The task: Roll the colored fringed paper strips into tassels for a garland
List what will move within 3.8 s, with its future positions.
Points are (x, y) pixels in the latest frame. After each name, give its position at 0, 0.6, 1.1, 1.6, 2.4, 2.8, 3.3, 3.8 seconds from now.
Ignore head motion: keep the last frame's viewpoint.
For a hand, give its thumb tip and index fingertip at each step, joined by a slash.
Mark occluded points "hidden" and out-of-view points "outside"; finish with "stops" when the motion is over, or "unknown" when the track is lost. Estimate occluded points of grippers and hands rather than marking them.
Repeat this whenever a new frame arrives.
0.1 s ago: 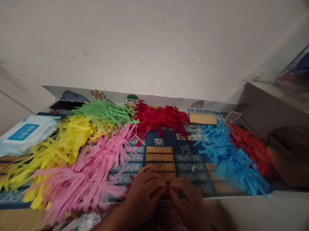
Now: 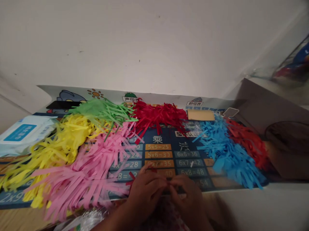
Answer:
red fringed paper tassel: (167, 182) (168, 193) (159, 193) (154, 192) outside outside (156, 230) outside
left hand: (163, 183)/(168, 188) (166, 190)/(171, 194) (166, 194)/(166, 198) (162, 205)/(163, 211) (139, 230)/outside outside (165, 215)/(161, 221) (162, 225)/(164, 221)
right hand: (172, 184)/(170, 189) (175, 192)/(171, 195) (173, 196)/(171, 199) (169, 208)/(166, 210) unknown

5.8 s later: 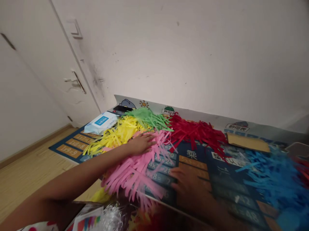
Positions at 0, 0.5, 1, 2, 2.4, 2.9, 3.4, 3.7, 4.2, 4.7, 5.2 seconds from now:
pink fringed paper sheet: (142, 157) (146, 143) (146, 147) (158, 152) (208, 171) (202, 186) (201, 190) (200, 193) (197, 180) (197, 178) (200, 177)
left hand: (152, 151)/(158, 144) (138, 138)/(144, 133) (149, 147)/(148, 150) (155, 137)/(160, 133) (184, 176)/(193, 174) (191, 204)/(196, 195) (185, 190)/(189, 189) (180, 192)/(184, 191) (183, 173)/(178, 178) (182, 172)/(176, 176) (186, 184)/(184, 183)

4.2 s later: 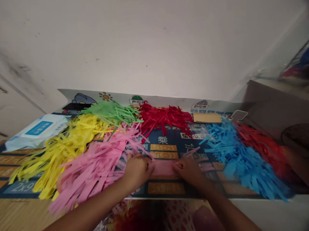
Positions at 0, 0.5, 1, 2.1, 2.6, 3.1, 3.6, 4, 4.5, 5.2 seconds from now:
pink fringed paper sheet: (163, 167) (164, 167) (164, 165) (162, 163) (166, 162) (164, 160) (164, 164) (164, 164) (165, 162) (166, 167)
left hand: (153, 164)/(148, 170) (152, 162)/(147, 168) (157, 173)/(155, 173) (152, 159)/(150, 165) (152, 159)/(155, 159) (158, 161)/(157, 163) (153, 164)/(153, 167) (153, 161)/(150, 164) (160, 165)/(160, 165) (157, 169)/(159, 168)
right hand: (175, 165)/(183, 173) (176, 165)/(182, 172) (177, 174)/(170, 166) (171, 160)/(176, 164) (176, 158)/(179, 158) (167, 161)/(168, 160) (176, 165)/(177, 165) (177, 162)/(179, 164) (171, 164)/(172, 165) (179, 167)/(177, 167)

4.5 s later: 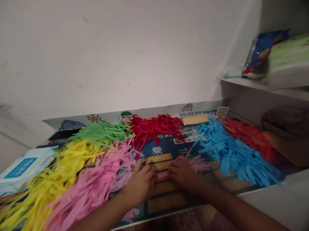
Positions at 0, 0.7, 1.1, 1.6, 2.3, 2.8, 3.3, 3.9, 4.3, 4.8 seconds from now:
pink fringed paper sheet: (163, 175) (164, 180) (166, 179) (168, 177) (170, 227) (165, 222) (168, 221) (171, 220) (172, 221) outside
right hand: (169, 176)/(170, 176) (177, 177)/(176, 177) (177, 175)/(178, 176) (175, 175)/(176, 177) (170, 225)/(174, 230) (175, 166)/(176, 172) (178, 153)/(177, 155) (175, 220)/(175, 219) (175, 223)/(176, 224) (169, 228)/(171, 230)

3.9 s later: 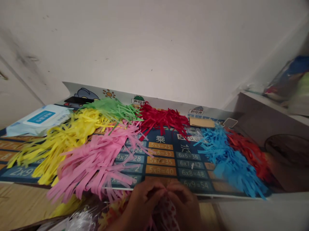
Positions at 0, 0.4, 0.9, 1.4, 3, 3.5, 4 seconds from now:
white garland string: hidden hidden hidden hidden hidden (218, 214) (234, 230)
pink fringed paper sheet: (166, 191) (166, 193) (163, 199) (163, 203) outside hidden hidden
left hand: (163, 190)/(165, 196) (163, 193)/(165, 199) (162, 203)/(164, 198) (163, 206)/(162, 203) outside (162, 209)/(160, 217) (167, 219)/(166, 222)
right hand: (169, 193)/(169, 192) (168, 195)/(168, 196) (165, 196)/(164, 198) (165, 201)/(163, 202) (179, 228)/outside outside (280, 212)/(263, 205)

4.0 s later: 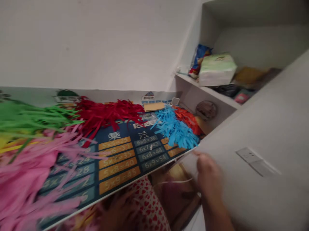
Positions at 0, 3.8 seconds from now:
right hand: (197, 154)/(191, 154) (97, 193)/(94, 200)

